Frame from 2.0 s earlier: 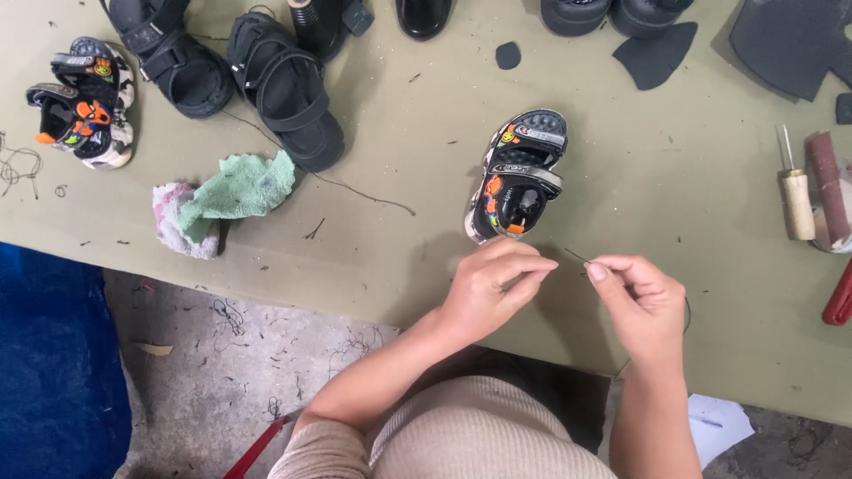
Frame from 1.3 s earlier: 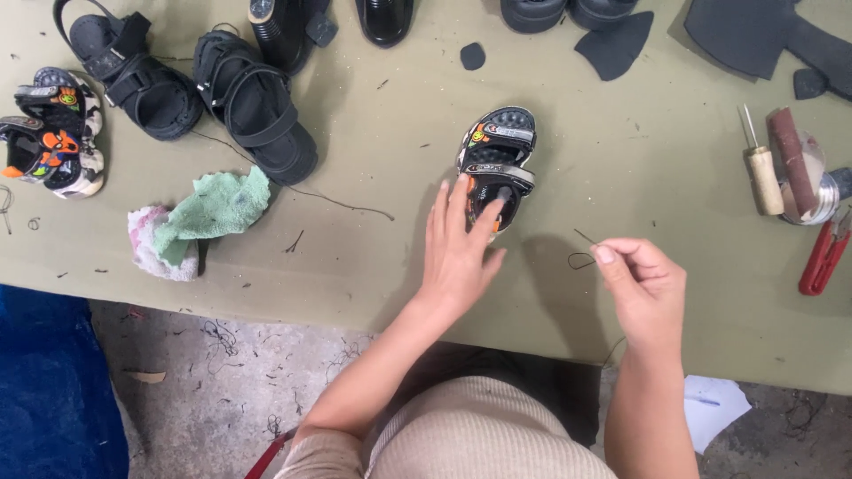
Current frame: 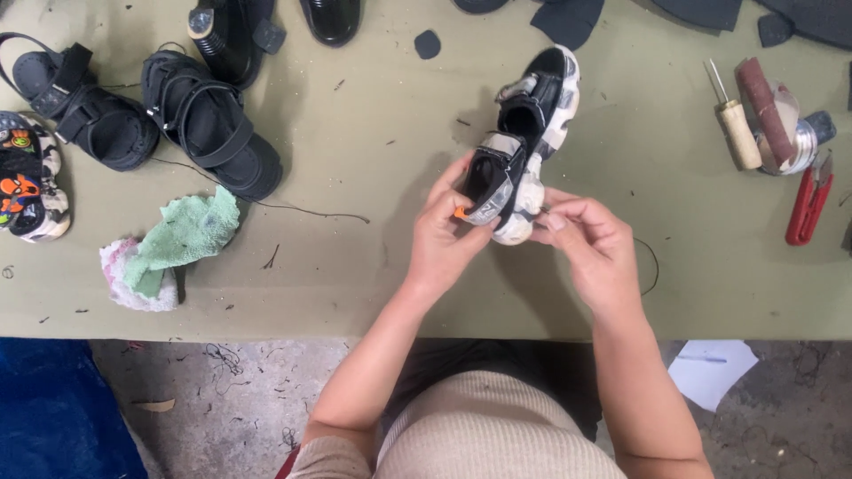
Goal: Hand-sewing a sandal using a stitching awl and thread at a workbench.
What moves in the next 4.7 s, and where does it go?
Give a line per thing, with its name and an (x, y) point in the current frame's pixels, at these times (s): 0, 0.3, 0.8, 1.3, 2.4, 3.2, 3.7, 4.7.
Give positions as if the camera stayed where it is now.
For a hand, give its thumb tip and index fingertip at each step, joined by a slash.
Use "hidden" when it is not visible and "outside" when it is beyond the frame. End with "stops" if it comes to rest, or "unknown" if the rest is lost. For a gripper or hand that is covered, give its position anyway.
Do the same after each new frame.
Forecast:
child's black and orange sandal with white sole: (520, 144) (512, 162) (513, 168) (513, 171) (492, 143) (497, 160) (506, 139) (451, 149)
length of black thread: (650, 250) (641, 243) (602, 230) stops
wooden-handled stitching awl: (735, 126) (735, 126) (735, 126) (724, 106) (561, 241) (506, 252) (491, 211) (461, 237)
left hand: (496, 219)/(473, 216) (473, 198)/(471, 186) (464, 215)/(482, 174) (473, 249)/(463, 201) (475, 207)/(443, 154) (482, 210)/(448, 157) (479, 190)/(454, 142) (432, 206)/(397, 153)
right hand: (549, 217)/(542, 218) (536, 210)/(532, 208) (618, 165)/(620, 170) (725, 124)/(734, 102) (549, 252)/(548, 206) (508, 250)/(501, 206) (494, 210)/(477, 172) (459, 233)/(451, 196)

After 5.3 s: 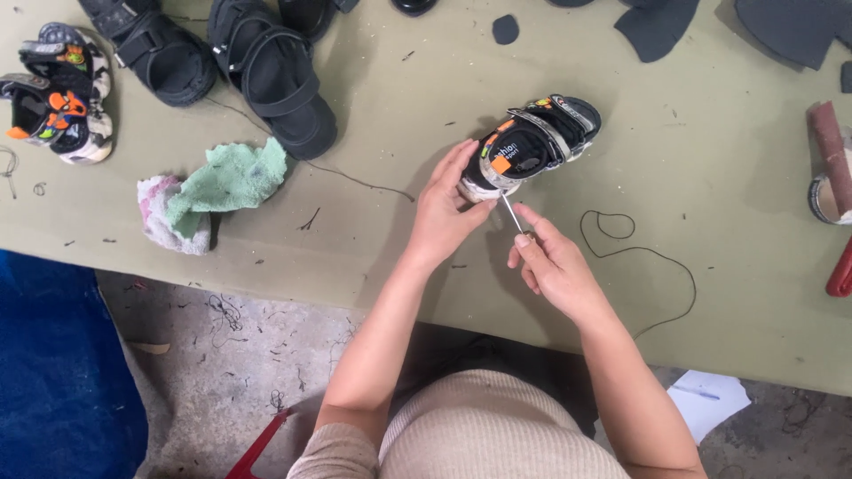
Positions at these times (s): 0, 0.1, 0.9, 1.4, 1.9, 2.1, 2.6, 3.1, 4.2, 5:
child's black and orange sandal with white sole: (531, 146) (535, 144) (522, 127) (510, 128) (528, 135) (530, 135) (524, 134) (527, 126) (531, 142) (537, 139)
wooden-handled stitching awl: (524, 239) (525, 238) (512, 231) (517, 225) (536, 226) (535, 229) (542, 227) (551, 223) (567, 210) (569, 216)
left hand: (492, 204)/(474, 141) (494, 203)/(475, 140) (482, 194)/(458, 144) (475, 187)/(453, 142) (502, 199)/(476, 152) (502, 199)/(478, 155) (505, 198)/(489, 159) (507, 199)/(489, 139) (521, 223)/(536, 211) (530, 164)/(513, 118)
right hand: (524, 237)/(517, 207) (525, 237)/(518, 207) (509, 231)/(497, 214) (508, 238)/(499, 201) (532, 229)/(521, 193) (530, 237)/(519, 196) (539, 239)/(527, 199) (552, 231)/(538, 194) (562, 209)/(559, 178) (559, 220)/(561, 184)

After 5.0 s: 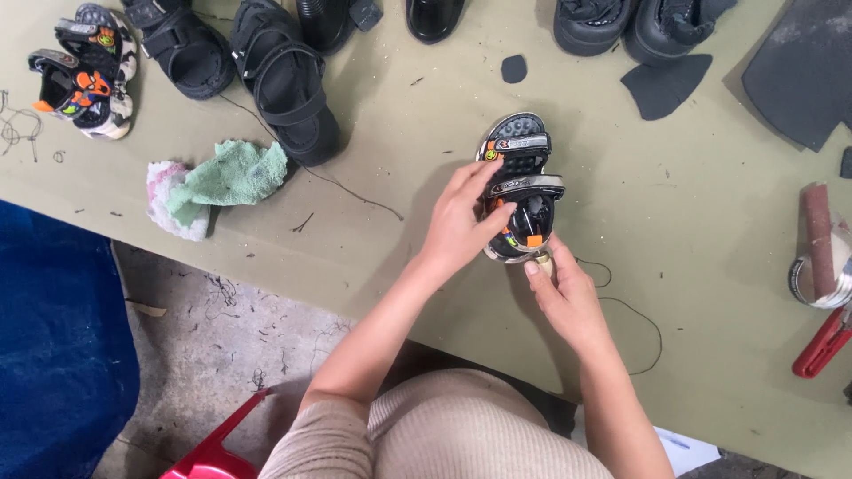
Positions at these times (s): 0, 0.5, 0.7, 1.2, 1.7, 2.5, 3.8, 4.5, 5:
child's black and orange sandal with white sole: (519, 186) (517, 186) (512, 182) (479, 164) (515, 194) (530, 187) (496, 185) (502, 185) (506, 187)
wooden-handled stitching awl: (543, 262) (541, 265) (533, 267) (529, 270) (530, 248) (533, 238) (546, 267) (554, 277) (566, 281)
left hand: (510, 209)/(501, 163) (511, 216)/(519, 172) (496, 197)/(504, 162) (444, 174)/(463, 133) (472, 200)/(490, 158) (495, 268)/(492, 244) (505, 202)/(502, 185) (523, 204)/(563, 196) (531, 206)/(564, 194)
right hand: (532, 264)/(541, 229) (527, 263)/(539, 229) (520, 273)/(531, 232) (508, 277)/(519, 239) (496, 251)/(532, 210) (510, 221)/(531, 204) (548, 262)/(543, 230) (553, 277)/(557, 243) (564, 285)/(570, 244)

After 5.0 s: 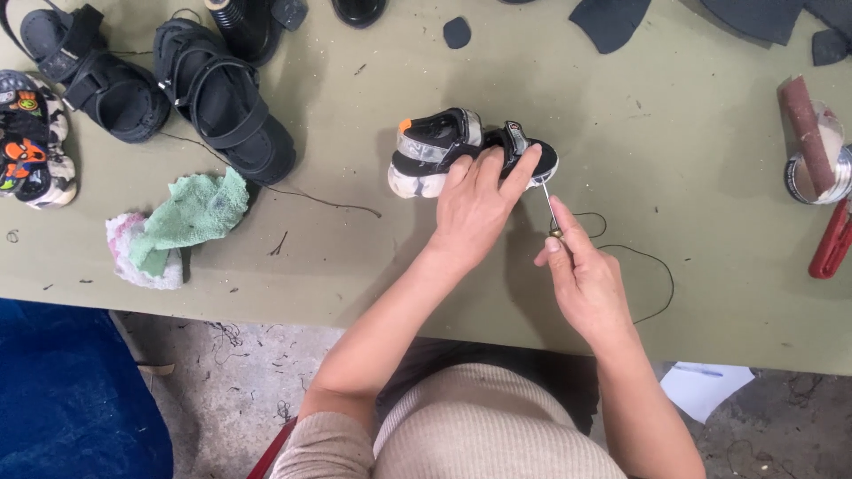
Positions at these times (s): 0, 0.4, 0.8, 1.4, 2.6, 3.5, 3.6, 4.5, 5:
child's black and orange sandal with white sole: (473, 156) (476, 158) (477, 157) (476, 155) (477, 167) (474, 173) (475, 176) (439, 140) (436, 129)
wooden-handled stitching awl: (556, 238) (561, 234) (563, 228) (562, 228) (563, 232) (556, 244) (555, 247) (532, 204) (526, 188)
left hand: (503, 169)/(534, 148) (516, 162)/(534, 138) (513, 157)/(534, 134) (511, 156)/(534, 130) (521, 174)/(533, 162) (522, 186)/(521, 177) (521, 192)/(524, 180) (467, 142)/(489, 107) (464, 131)/(486, 93)
right hand: (556, 242)/(553, 199) (557, 241)/(552, 199) (558, 235)/(554, 194) (561, 236)/(554, 198) (559, 251)/(552, 217) (556, 265)/(547, 232) (554, 268)/(546, 235) (531, 219)/(525, 183) (525, 211)/(519, 177)

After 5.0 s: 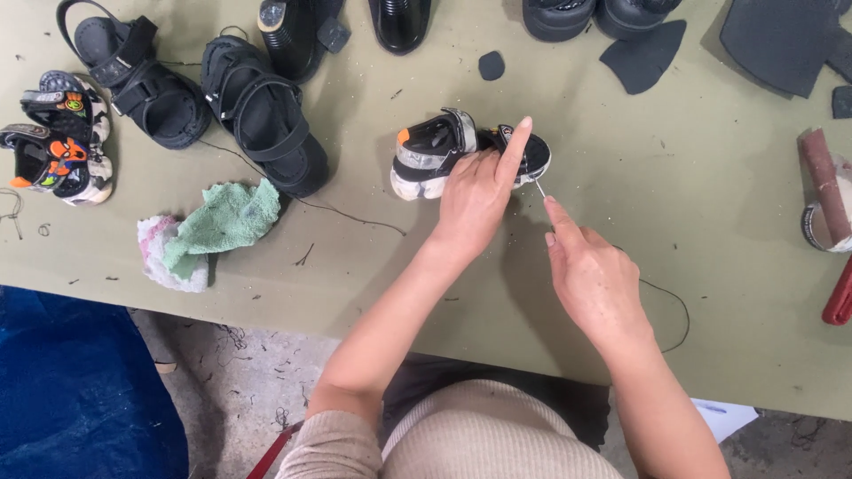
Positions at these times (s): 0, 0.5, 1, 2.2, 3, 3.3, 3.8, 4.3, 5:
wooden-handled stitching awl: (554, 220) (550, 204) (558, 196) (558, 198) (552, 189) (554, 192) (558, 187) (565, 185) (557, 189)
left hand: (496, 160)/(522, 128) (492, 162)/(520, 119) (492, 159)/(514, 105) (494, 165)/(514, 121) (505, 171)/(515, 136) stops
right hand: (552, 242)/(547, 208) (550, 235)/(546, 202) (552, 227)/(546, 191) (557, 228)/(551, 194) (545, 218)/(544, 183) (548, 210)/(541, 180) (555, 197)/(549, 165) (558, 196)/(545, 167) (539, 199)/(541, 179)

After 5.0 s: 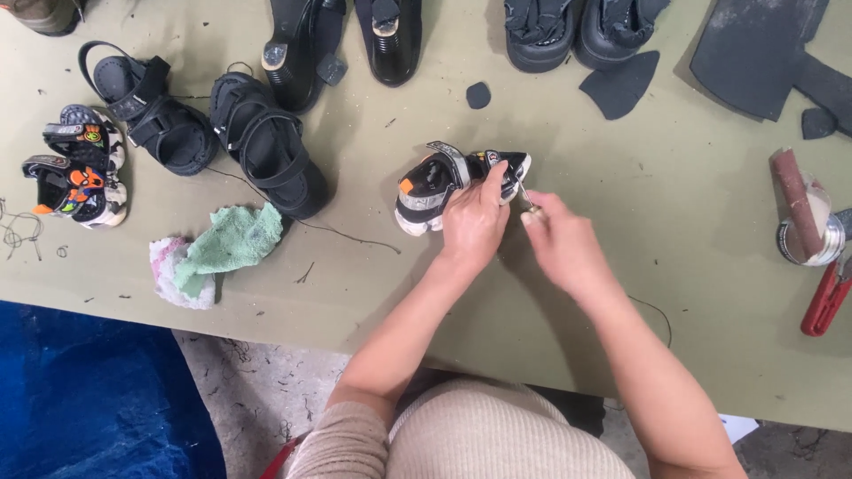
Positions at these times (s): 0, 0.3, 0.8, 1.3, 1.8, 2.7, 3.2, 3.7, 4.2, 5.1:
child's black and orange sandal with white sole: (462, 186) (463, 189) (459, 193) (470, 203) (470, 211) (470, 217) stops
length of black thread: (647, 303) (647, 303) (647, 303) (647, 303) (647, 303) (578, 276) (567, 302) (570, 260) (584, 285) (640, 319)
wooden-handled stitching awl: (534, 214) (533, 221) (524, 247) (522, 283) stops
left hand: (496, 192)/(501, 165) (497, 195)/(503, 171) (489, 211)/(500, 188) (497, 226)/(512, 199) (497, 236)/(516, 202) (484, 253)/(502, 215) (535, 310)/(547, 295) (546, 307)/(550, 295) (519, 285)/(527, 284) (506, 254)/(515, 249)
right hand: (525, 219)/(526, 200) (529, 220)/(522, 205) (517, 245)/(519, 224) (535, 275)/(544, 247) (573, 260)/(574, 251) (601, 269)/(606, 265) (587, 268)/(587, 260) (571, 265)/(584, 251) (534, 296)/(526, 263) (542, 232)/(543, 227)

